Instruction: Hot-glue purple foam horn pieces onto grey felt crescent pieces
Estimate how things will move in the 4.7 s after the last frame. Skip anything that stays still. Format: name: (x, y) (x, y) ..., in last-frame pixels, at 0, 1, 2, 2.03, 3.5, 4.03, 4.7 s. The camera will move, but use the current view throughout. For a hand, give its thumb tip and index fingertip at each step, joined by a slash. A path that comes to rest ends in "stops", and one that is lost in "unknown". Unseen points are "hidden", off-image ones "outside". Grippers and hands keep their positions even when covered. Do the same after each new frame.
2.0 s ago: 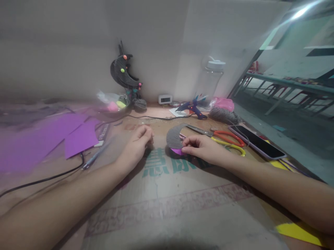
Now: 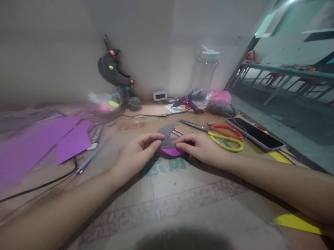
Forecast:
grey and purple crescent piece: (168, 141) (171, 141) (166, 143) (166, 143) (166, 147) (164, 145) (159, 137)
pink thread snips: (178, 133) (178, 133) (178, 133) (178, 133) (178, 133) (177, 133) (172, 160)
left hand: (161, 142)/(163, 139) (166, 148)/(164, 154) (161, 141)/(158, 150) (161, 140)/(157, 150) (163, 144)/(157, 152) (159, 139)/(152, 149) (154, 133)/(150, 142)
right hand: (177, 145)/(174, 148) (175, 146)/(180, 150) (176, 147)/(173, 148) (176, 147)/(173, 148) (175, 147)/(174, 152) (181, 135)/(176, 132) (177, 153)/(173, 160)

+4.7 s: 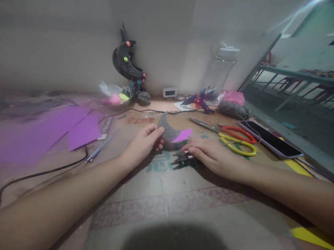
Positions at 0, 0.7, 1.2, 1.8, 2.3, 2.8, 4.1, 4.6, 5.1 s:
grey and purple crescent piece: (170, 133) (172, 134) (173, 135) (173, 134) (173, 135) (173, 138) (165, 131) stops
pink thread snips: (185, 157) hidden hidden (181, 159) (177, 158) stops
blue hot glue gun: (197, 101) (197, 101) (197, 101) (197, 101) (197, 101) (197, 101) (197, 101) (198, 97) (221, 98)
left hand: (165, 129)/(160, 137) (167, 130)/(162, 139) (169, 132)/(164, 141) (168, 131)/(163, 139) (167, 130)/(163, 139) (167, 130)/(163, 142) (173, 137)/(169, 139) stops
right hand: (189, 151)/(182, 158) (186, 144)/(190, 157) (186, 145)/(192, 157) (183, 159)/(176, 153) (195, 138)/(190, 129) (186, 147)/(183, 140) unknown

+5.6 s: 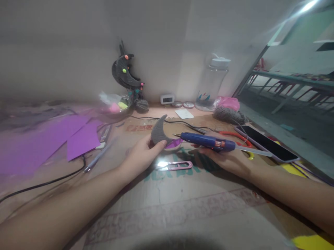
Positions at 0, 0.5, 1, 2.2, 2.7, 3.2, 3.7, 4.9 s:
grey and purple crescent piece: (160, 135) (158, 133) (158, 133) (161, 135) (161, 136) (162, 137) (162, 136) (166, 142)
blue hot glue gun: (207, 142) (203, 145) (202, 145) (202, 142) (238, 101) (191, 103) (191, 103) (192, 106)
left hand: (167, 142)/(165, 142) (166, 140)/(165, 142) (166, 140)/(164, 142) (168, 142)/(166, 145) (168, 142)/(165, 147) (168, 142)/(163, 148) stops
right hand: (199, 147)/(199, 146) (197, 150)/(201, 149) (197, 151)/(202, 151) (197, 147)/(200, 146) (225, 106)/(218, 117) (186, 106)/(187, 112) (190, 106)/(190, 105) (187, 140)/(177, 136)

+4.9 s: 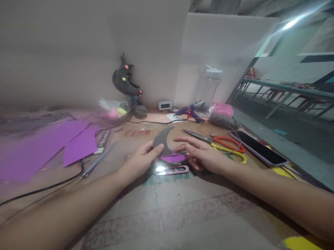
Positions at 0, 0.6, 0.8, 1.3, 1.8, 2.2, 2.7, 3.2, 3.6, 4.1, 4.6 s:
grey and purple crescent piece: (163, 147) (164, 150) (164, 151) (164, 149) (161, 142) (164, 143) (164, 145) (162, 142) (158, 139) stops
left hand: (165, 145)/(160, 155) (166, 148)/(160, 157) (167, 150)/(161, 158) (166, 148)/(161, 158) (164, 142)/(157, 153) (167, 148)/(164, 154) (169, 151)/(163, 160) (166, 146)/(161, 156) (162, 141)/(158, 149) stops
right hand: (183, 144)/(174, 141) (179, 153)/(180, 155) (180, 152)/(180, 154) (189, 135)/(185, 130) (182, 149)/(182, 151) (173, 156)/(174, 159) (175, 154)/(177, 159) (181, 143)/(177, 151) (195, 129)/(194, 129) (184, 147)/(186, 151) (187, 148)/(183, 151)

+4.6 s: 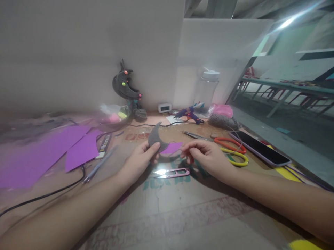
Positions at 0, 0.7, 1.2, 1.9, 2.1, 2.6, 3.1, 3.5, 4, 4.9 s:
grey and purple crescent piece: (157, 141) (157, 141) (157, 141) (157, 141) (157, 141) (168, 148) (168, 149) (161, 143) (167, 143) (175, 135)
left hand: (161, 143)/(157, 152) (162, 144)/(158, 152) (163, 144)/(158, 151) (163, 144)/(158, 152) (162, 144)/(158, 151) (173, 162)/(179, 160) (174, 164)/(174, 167) (160, 146)/(159, 154) (165, 157)/(166, 163) (157, 142)/(154, 145)
right hand: (187, 150)/(183, 153) (185, 156)/(188, 155) (186, 156)/(188, 159) (182, 156)/(183, 160) (184, 157)/(180, 161) (176, 163)/(180, 166) (176, 165)/(183, 163) (182, 150)/(189, 161) (178, 148)/(180, 152) (186, 138)/(188, 145)

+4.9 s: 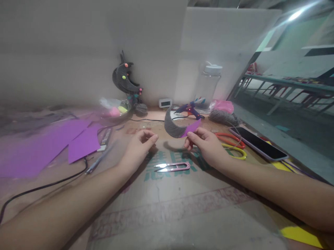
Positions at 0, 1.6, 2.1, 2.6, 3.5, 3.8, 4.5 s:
grey and purple crescent piece: (175, 130) (163, 142) (163, 141) (163, 140) (162, 139) (162, 139) (159, 138)
blue hot glue gun: (189, 109) (189, 109) (189, 109) (189, 109) (188, 108) (191, 103) (193, 145)
left hand: (158, 136)/(155, 139) (161, 139)/(159, 147) unknown
right hand: (186, 133)/(188, 139) (178, 152)/(175, 152) (184, 145)/(181, 146) (191, 129)/(192, 131) (188, 115)/(189, 112) (188, 110)/(191, 113) (189, 153)/(191, 151)

